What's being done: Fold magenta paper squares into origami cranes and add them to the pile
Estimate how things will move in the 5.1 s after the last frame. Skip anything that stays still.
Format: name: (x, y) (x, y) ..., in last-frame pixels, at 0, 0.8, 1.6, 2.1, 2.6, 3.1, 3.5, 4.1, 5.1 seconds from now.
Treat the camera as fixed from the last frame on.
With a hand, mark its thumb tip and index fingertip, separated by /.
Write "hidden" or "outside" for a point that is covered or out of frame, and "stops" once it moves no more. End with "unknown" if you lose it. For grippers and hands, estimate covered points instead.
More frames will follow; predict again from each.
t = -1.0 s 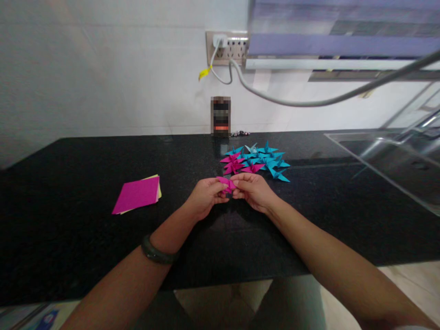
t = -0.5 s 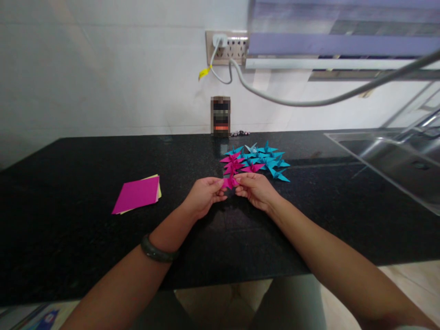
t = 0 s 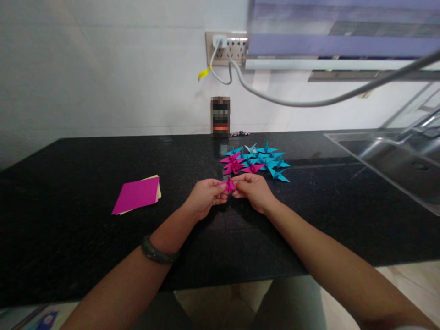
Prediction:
magenta origami crane: (230, 186) (241, 173) hidden hidden hidden (241, 152) (241, 150) (238, 151) (238, 151)
left hand: (227, 186)/(225, 188) (224, 178)/(220, 182) (216, 173)/(214, 178) (216, 174)/(214, 179) (216, 174)/(215, 179) (216, 174)/(215, 179) (216, 174)/(215, 178) (200, 157)/(197, 162) (141, 202)/(147, 193)
right hand: (234, 184)/(232, 181) (249, 172)/(250, 169) unknown

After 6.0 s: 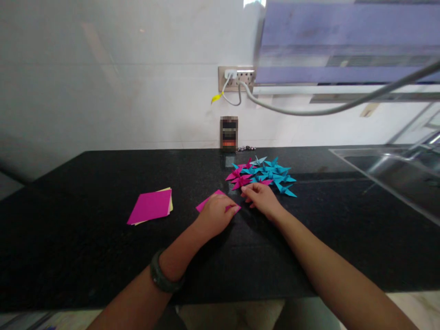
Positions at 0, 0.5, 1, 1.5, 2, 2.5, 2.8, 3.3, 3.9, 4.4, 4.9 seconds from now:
magenta paper square: (218, 204) (208, 219) (219, 215) (225, 191) (223, 193) (226, 202) (227, 203) (228, 205) (228, 205) (228, 195) (229, 196)
left hand: (237, 209)/(238, 210) (219, 219)/(208, 193) (224, 197)/(224, 200) (209, 181)/(216, 185) (221, 194)/(226, 190) (219, 189)/(233, 196) (231, 203)/(235, 198) (231, 200)/(236, 199) (230, 199)/(235, 199) (222, 192)/(227, 189) (222, 191)/(227, 189)
right hand: (242, 188)/(243, 194) (233, 203)/(236, 200) (227, 206)/(228, 204) (238, 199)/(234, 198) (235, 204)/(230, 204) (232, 203)/(236, 210) (233, 201)/(236, 206) (232, 201)/(237, 206) (233, 201)/(237, 204) (238, 190)/(243, 193) (240, 187)/(241, 189)

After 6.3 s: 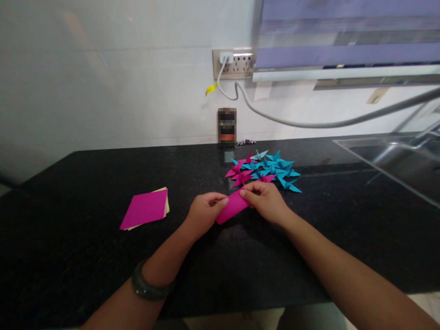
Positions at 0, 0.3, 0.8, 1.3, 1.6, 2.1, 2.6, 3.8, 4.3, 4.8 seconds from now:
magenta paper square: (232, 206) (230, 215) (229, 202) (229, 200) (228, 197) (227, 204) (231, 208) (227, 206) (228, 206) (231, 214)
left hand: (229, 200)/(229, 201) (230, 206)/(231, 210) (229, 197)/(229, 200) (226, 195)/(226, 198) (225, 194)/(224, 198) (231, 203)/(228, 189) (229, 203)/(231, 207) (224, 198)/(224, 204) (222, 195)/(223, 199) (226, 198)/(224, 203)
right hand: (240, 192)/(240, 196) (237, 198)/(236, 202) (230, 199)/(232, 196) (230, 201)/(236, 204) (235, 194)/(237, 198) (237, 201)/(235, 204) (236, 202)/(235, 204) (235, 203)/(233, 205) (237, 201)/(234, 205) (237, 194)/(234, 205)

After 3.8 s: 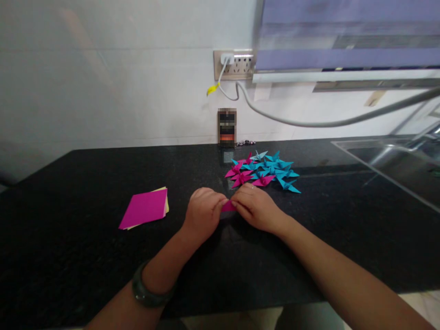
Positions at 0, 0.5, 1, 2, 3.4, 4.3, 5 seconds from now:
left hand: (225, 198)/(224, 204) (222, 195)/(223, 199) (226, 198)/(224, 203) (223, 193)/(226, 189) (229, 198)/(230, 191) (229, 197)/(229, 194) (230, 202)/(231, 204)
right hand: (235, 203)/(233, 205) (237, 201)/(234, 205) (237, 194)/(235, 205) (231, 212)/(226, 214) (236, 196)/(241, 201) (235, 193)/(236, 197) (236, 199)/(238, 205)

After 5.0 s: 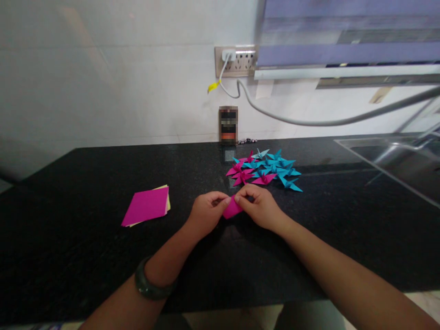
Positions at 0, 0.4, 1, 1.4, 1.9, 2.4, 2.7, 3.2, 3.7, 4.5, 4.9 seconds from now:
left hand: (231, 200)/(232, 202) (228, 198)/(228, 203) (227, 197)/(227, 202) (229, 201)/(230, 205) (223, 194)/(223, 199) (226, 197)/(227, 201) (223, 194)/(223, 199) (235, 204)/(233, 206) (232, 201)/(232, 204) stops

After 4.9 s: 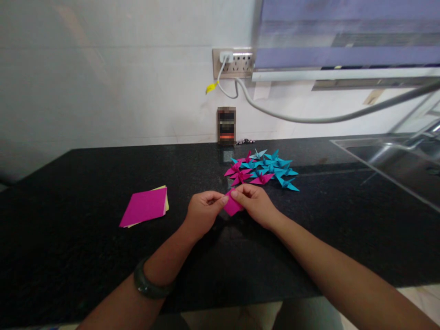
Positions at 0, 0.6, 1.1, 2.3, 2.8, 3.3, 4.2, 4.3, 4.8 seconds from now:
magenta paper square: (232, 204) (232, 198) (232, 202) (229, 209) (229, 209) (231, 211) (230, 214) stops
left hand: (229, 199)/(229, 202) (226, 195)/(225, 197) (225, 190)/(230, 195) (228, 205)/(229, 204) (225, 204)/(225, 207) (225, 214)/(226, 212) stops
right hand: (232, 192)/(238, 202) (226, 203)/(231, 205) (235, 193)/(236, 204) (234, 197)/(236, 201) (234, 198)/(235, 201) (237, 201)/(239, 204) (243, 213)/(234, 210) (243, 215)/(233, 210) (242, 216)/(235, 213)

